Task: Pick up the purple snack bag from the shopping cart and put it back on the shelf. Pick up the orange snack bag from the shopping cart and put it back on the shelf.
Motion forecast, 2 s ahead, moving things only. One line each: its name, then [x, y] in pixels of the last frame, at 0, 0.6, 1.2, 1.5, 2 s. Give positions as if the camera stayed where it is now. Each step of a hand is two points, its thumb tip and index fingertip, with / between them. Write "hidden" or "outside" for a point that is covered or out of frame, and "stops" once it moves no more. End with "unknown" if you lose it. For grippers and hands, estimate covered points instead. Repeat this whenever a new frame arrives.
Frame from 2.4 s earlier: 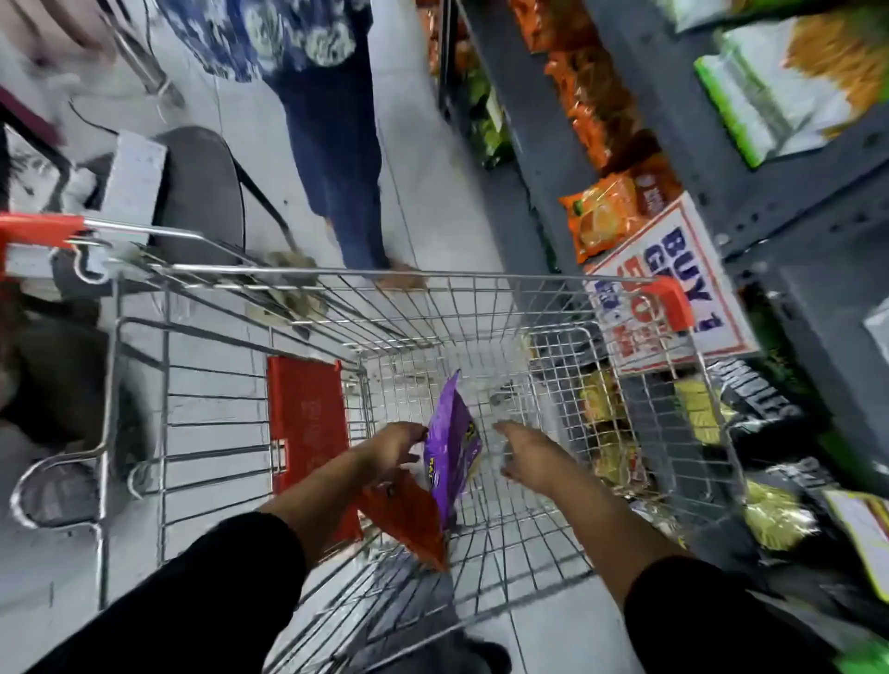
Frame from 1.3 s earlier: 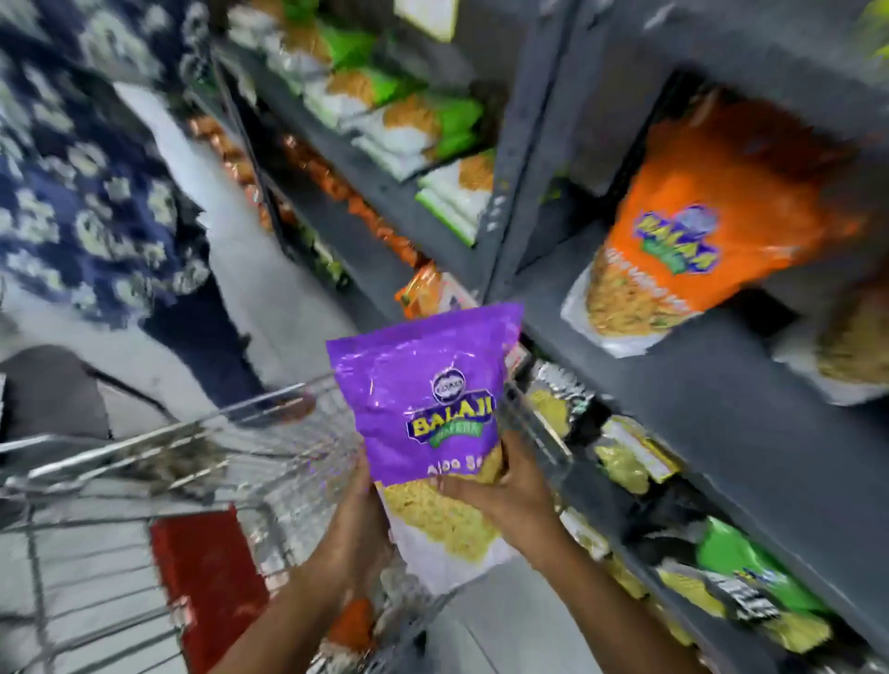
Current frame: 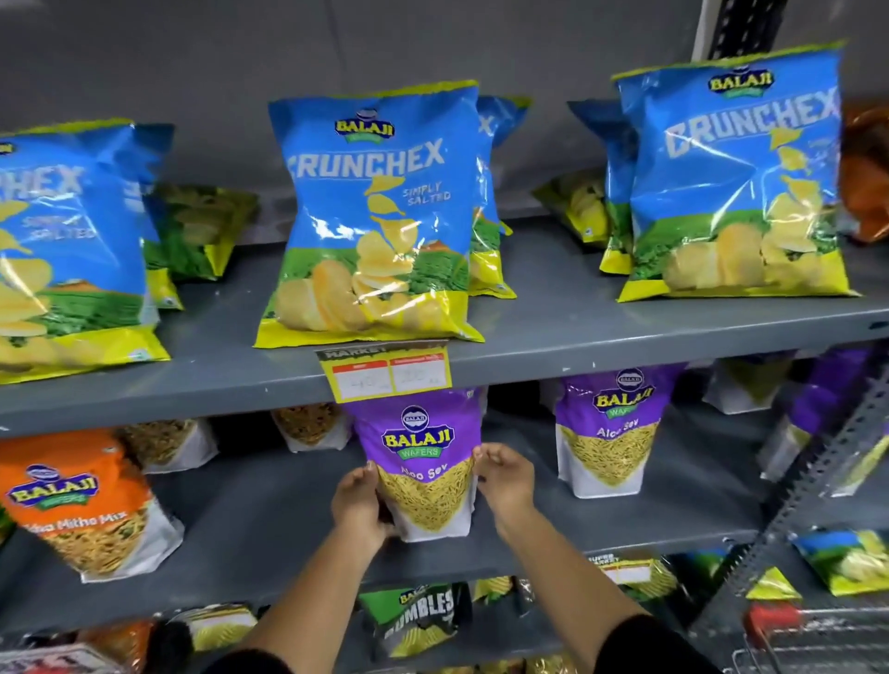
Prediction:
purple Balaji Aloo Sev snack bag: [421, 459] [432, 446] [428, 439] hidden hidden
left hand: [374, 463]/[380, 473] [383, 451]/[388, 457] outside outside outside
right hand: [476, 461]/[471, 454] [493, 459]/[480, 444] [282, 664]/[275, 647] outside outside

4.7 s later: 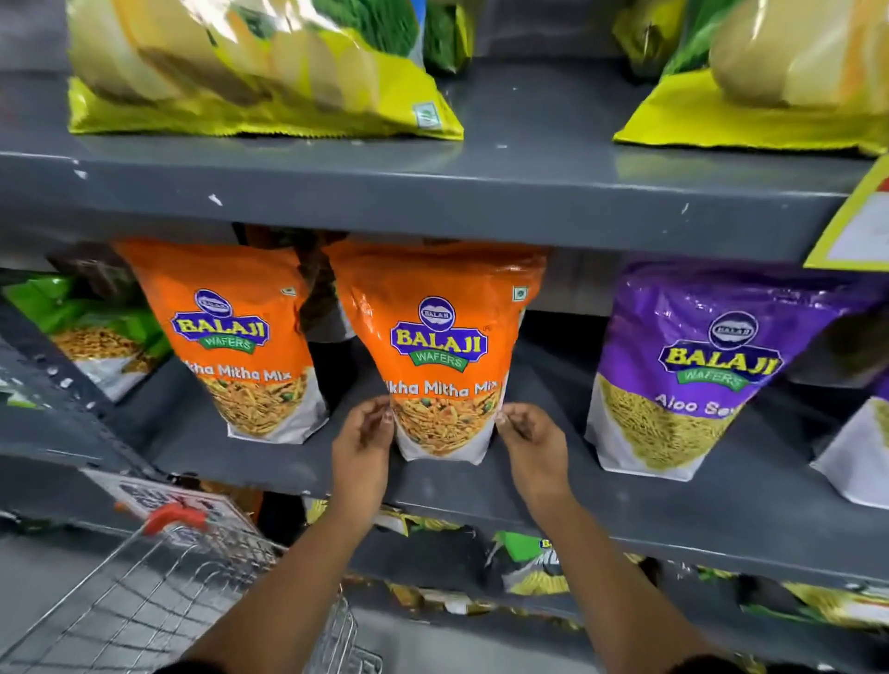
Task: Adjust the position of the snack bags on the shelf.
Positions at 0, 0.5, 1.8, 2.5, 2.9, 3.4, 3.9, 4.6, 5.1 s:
purple Balaji Aloo Sev snack bag: [699, 370] [699, 370] [699, 370] [752, 374] [741, 369] [742, 373] [735, 381] stops
orange Balaji Tikha Mitha Mix snack bag: [440, 350] [444, 352] [475, 354] [475, 354] [475, 354] [475, 354] [475, 354] [477, 358] [478, 364]
left hand: [388, 420]/[391, 404] [382, 411]/[389, 407] [579, 520]/[576, 477] [648, 465]/[629, 425] [645, 464]/[624, 422] [667, 480]/[647, 427] [471, 486]/[470, 460] [460, 479]/[436, 427] [540, 541]/[565, 511]
right hand: [500, 419]/[498, 418] [507, 421]/[503, 424] [710, 486]/[711, 479] [743, 474]/[752, 443] [728, 476]/[742, 442] [727, 477]/[750, 444] [667, 521]/[671, 509] [490, 489]/[519, 434] [676, 517]/[685, 504]

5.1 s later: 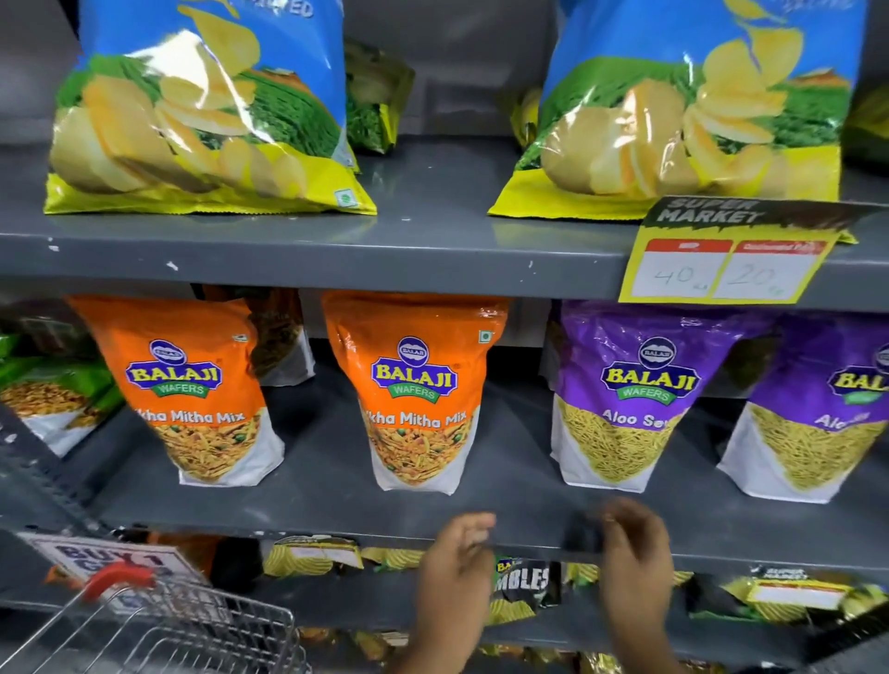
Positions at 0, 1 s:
purple Balaji Aloo Sev snack bag: [636, 395] [648, 412]
left hand: [483, 555]/[502, 523] [602, 524]/[584, 458]
right hand: [603, 521]/[608, 507] [652, 528]/[669, 469]

